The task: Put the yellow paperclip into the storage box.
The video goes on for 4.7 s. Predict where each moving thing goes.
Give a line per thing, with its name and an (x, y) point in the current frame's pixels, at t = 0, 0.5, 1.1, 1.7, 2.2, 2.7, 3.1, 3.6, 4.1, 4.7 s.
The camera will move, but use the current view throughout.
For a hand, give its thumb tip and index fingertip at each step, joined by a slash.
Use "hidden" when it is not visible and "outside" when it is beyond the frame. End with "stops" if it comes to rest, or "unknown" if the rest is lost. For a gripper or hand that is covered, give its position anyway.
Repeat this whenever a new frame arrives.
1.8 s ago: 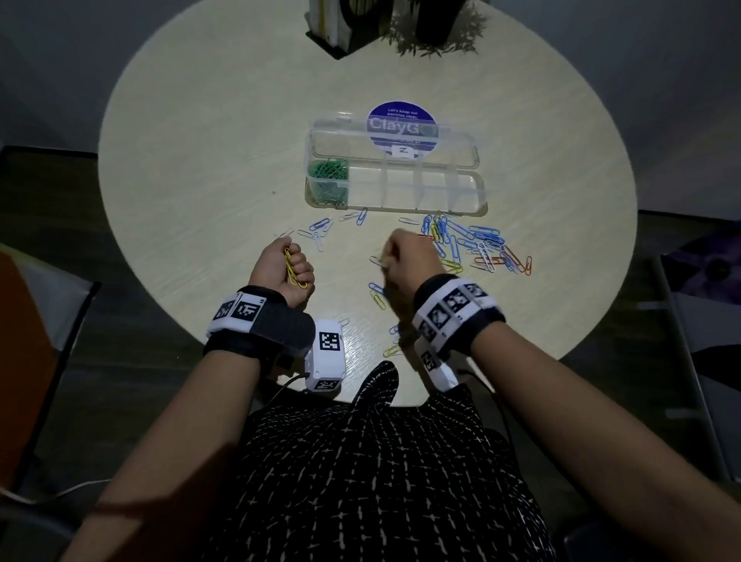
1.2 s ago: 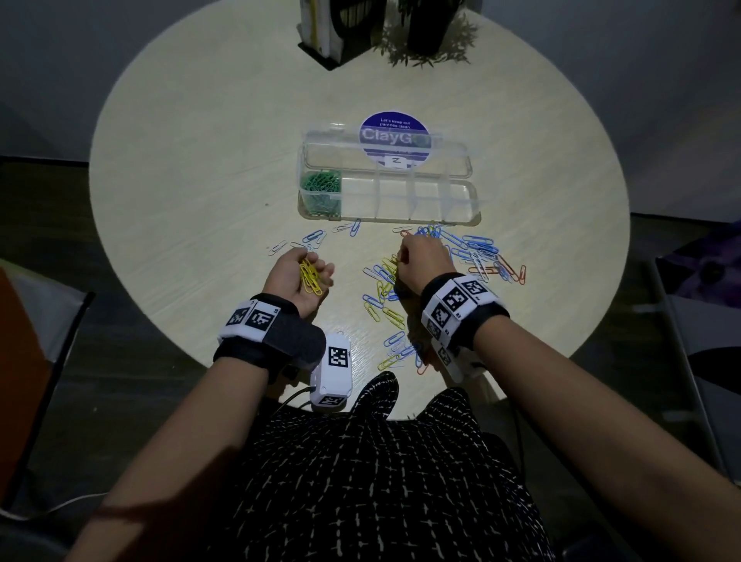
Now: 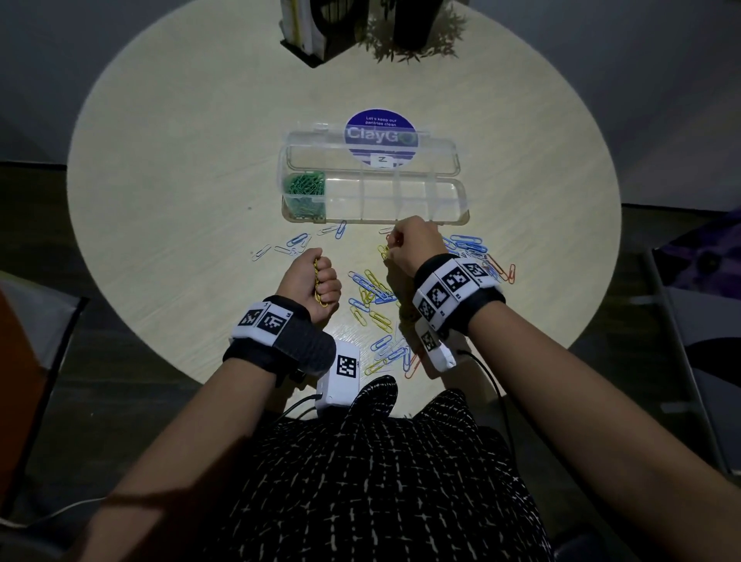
bunch of yellow paperclips: (317, 284) (320, 276) (333, 227) (340, 209) (346, 195) stops
left hand: (323, 251)/(317, 267) (308, 247)/(329, 255) (333, 205)/(338, 226) (348, 145)/(351, 162) (415, 155)/(418, 170) (443, 251)/(444, 244) (422, 225)/(436, 230) (362, 240)/(361, 249) (350, 249)/(348, 259) (354, 254)/(364, 261)
right hand: (396, 249)/(390, 245) (388, 261)/(389, 246) (412, 223)/(404, 228) (445, 238)/(440, 246) (456, 252)/(449, 250) (475, 252)/(469, 260) (461, 210)/(458, 220) (439, 267)/(436, 273) (442, 257)/(437, 255) (442, 253)/(436, 261)

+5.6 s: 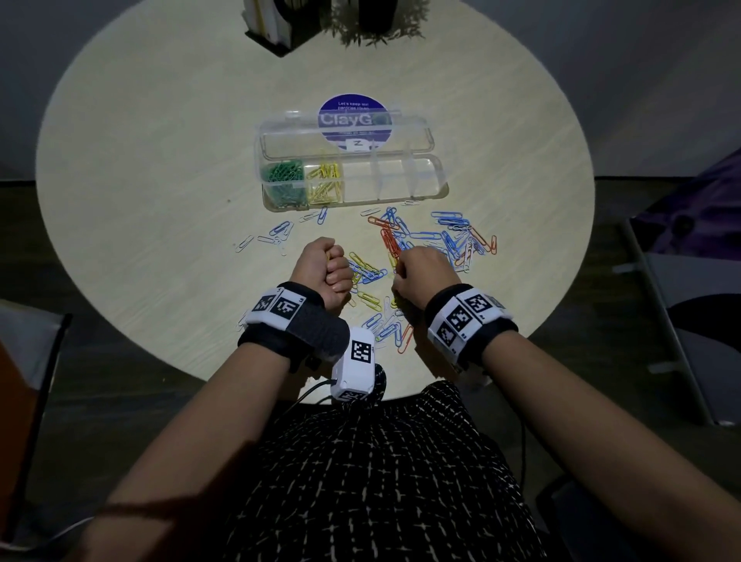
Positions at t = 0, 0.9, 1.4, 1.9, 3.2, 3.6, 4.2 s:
bunch of yellow paperclips: hidden (311, 264) (326, 266) (298, 259) (303, 274) (294, 276) (303, 273)
left hand: (336, 243)/(330, 254) (314, 243)/(314, 250) (318, 239)/(340, 243) (302, 246)/(305, 250) (297, 248)/(314, 252) (298, 257)/(303, 261) (306, 256)/(313, 255)
right hand: (398, 271)/(401, 269) (370, 256)/(368, 252) (351, 241)/(347, 244) (381, 253)/(373, 256) (306, 253)/(316, 252) (351, 289)/(351, 283) (393, 280)/(386, 265)

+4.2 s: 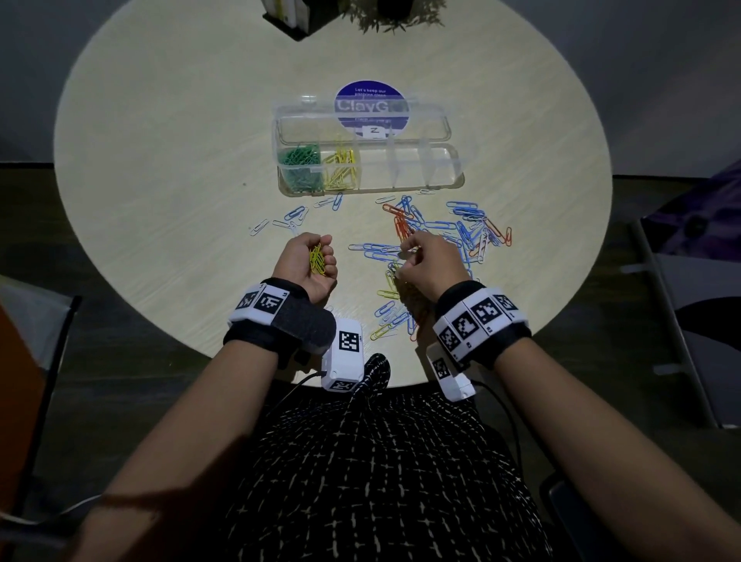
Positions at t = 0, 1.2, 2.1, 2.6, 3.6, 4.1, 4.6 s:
bunch of yellow paperclips: (317, 258) (347, 263) (360, 251) (380, 256) (366, 252) (356, 247) (351, 218)
left hand: (320, 241)/(328, 240) (346, 240)/(359, 248) (360, 235)/(372, 232) (379, 232)/(395, 237) (364, 234)/(384, 234) (348, 224)/(379, 225) (345, 76)/(361, 120)
right hand: (407, 267)/(400, 253) (377, 237)/(381, 241) (452, 265)/(449, 264) (416, 245)/(415, 247) (426, 254)/(425, 251) (374, 238)/(372, 239) (439, 242)/(437, 244)

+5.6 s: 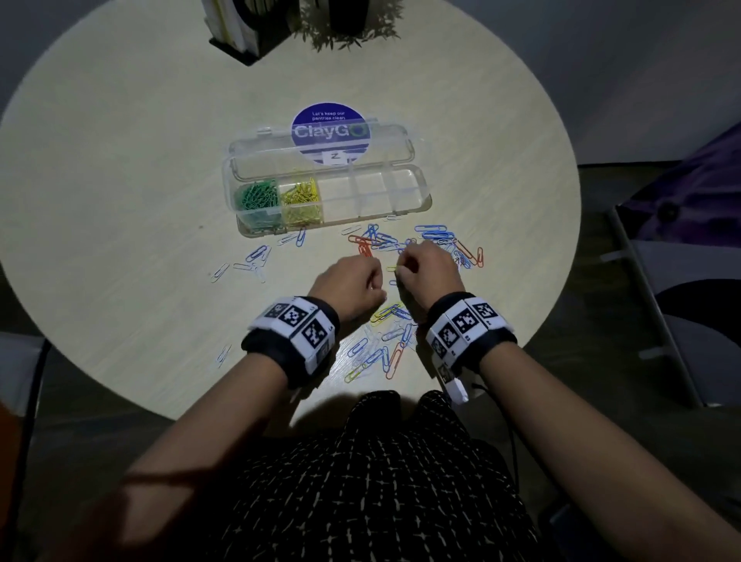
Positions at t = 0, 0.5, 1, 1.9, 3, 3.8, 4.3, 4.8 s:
bunch of yellow paperclips: hidden hidden (347, 292) (336, 311) (353, 298) (304, 304) (293, 311) (328, 319)
left hand: (381, 289)/(379, 287) (367, 301)/(375, 305) (327, 260)/(348, 282) (335, 283)/(354, 293) (344, 270)/(372, 266) (305, 283)/(311, 275) (300, 295)/(305, 292) (318, 286)/(346, 294)
right hand: (401, 266)/(401, 265) (417, 278)/(413, 278) (377, 271)/(375, 271) (384, 296)/(381, 290) (363, 273)/(363, 274) (383, 314)/(379, 312) (358, 343)/(357, 341) (340, 311)/(341, 306)

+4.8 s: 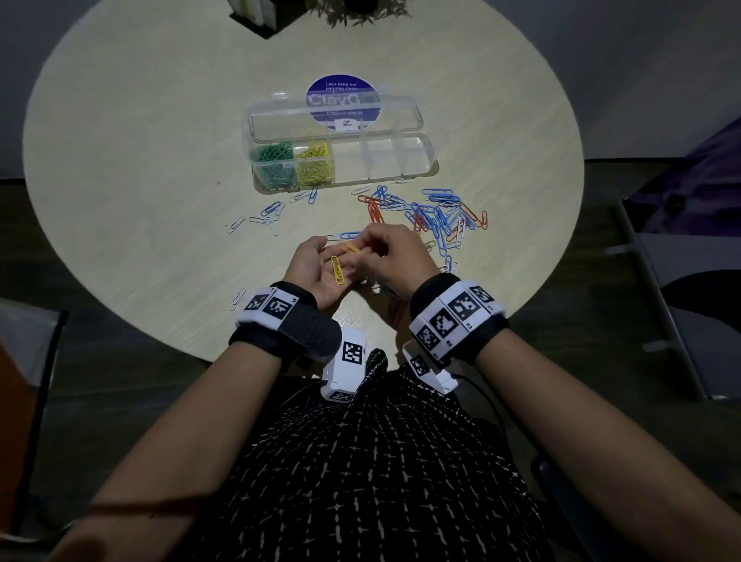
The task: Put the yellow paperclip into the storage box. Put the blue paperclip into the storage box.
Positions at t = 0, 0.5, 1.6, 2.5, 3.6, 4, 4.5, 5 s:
bunch of yellow paperclips: (337, 269) (320, 263) (331, 253) hidden hidden hidden hidden hidden
left hand: (328, 238)/(355, 244) (326, 243)/(327, 251) (329, 227)/(344, 230) (314, 111)/(311, 119) (378, 201)/(369, 193) (361, 188)/(371, 178) (349, 193)/(349, 199) (345, 192)/(358, 193)
right hand: (350, 257)/(350, 252) (376, 282)/(377, 283) (427, 221)/(415, 221) (418, 219)/(417, 222) (443, 208)/(440, 211) (429, 192)/(423, 194) (446, 189)/(445, 184) (436, 196)/(432, 198)

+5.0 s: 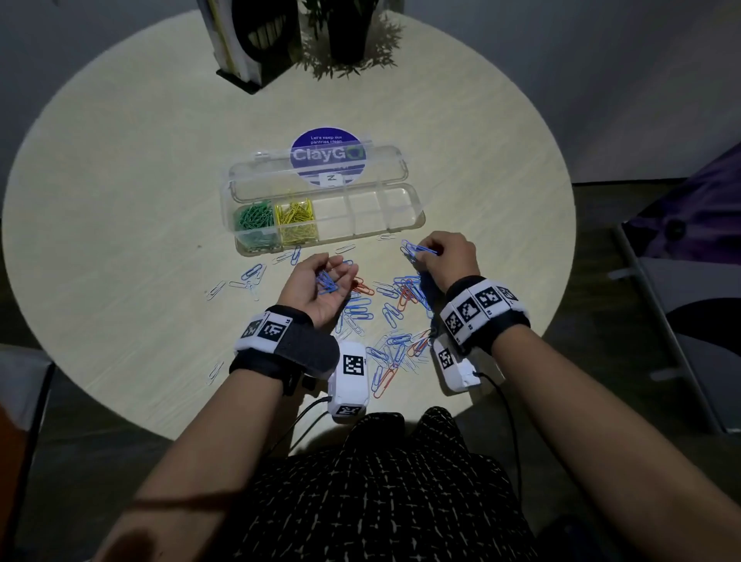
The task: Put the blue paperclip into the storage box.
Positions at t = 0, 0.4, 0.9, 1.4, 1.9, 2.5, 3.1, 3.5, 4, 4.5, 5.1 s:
bunch of blue paperclips: (328, 282) (326, 290) (262, 304) (228, 305) (237, 302) (186, 337) (272, 297) (271, 301) (309, 302) (302, 303) (290, 306)
left hand: (328, 254)/(339, 258) (314, 268)/(334, 270) (263, 277)/(257, 284) (231, 279)/(227, 285) (221, 279)/(241, 274) (179, 308)/(172, 318) (271, 280)/(276, 276) (268, 282)/(275, 280) (309, 287)/(312, 285) (299, 286)/(306, 284) (287, 289)/(294, 286)
right hand: (422, 254)/(418, 255) (347, 251)/(350, 253) (344, 263)/(337, 270) (321, 259)/(316, 261) (257, 276)/(258, 284) (268, 272)/(261, 281) (364, 298)/(358, 296) (363, 302)/(360, 301) (322, 293)/(321, 285) (368, 309)/(365, 314) (358, 312)/(364, 311)

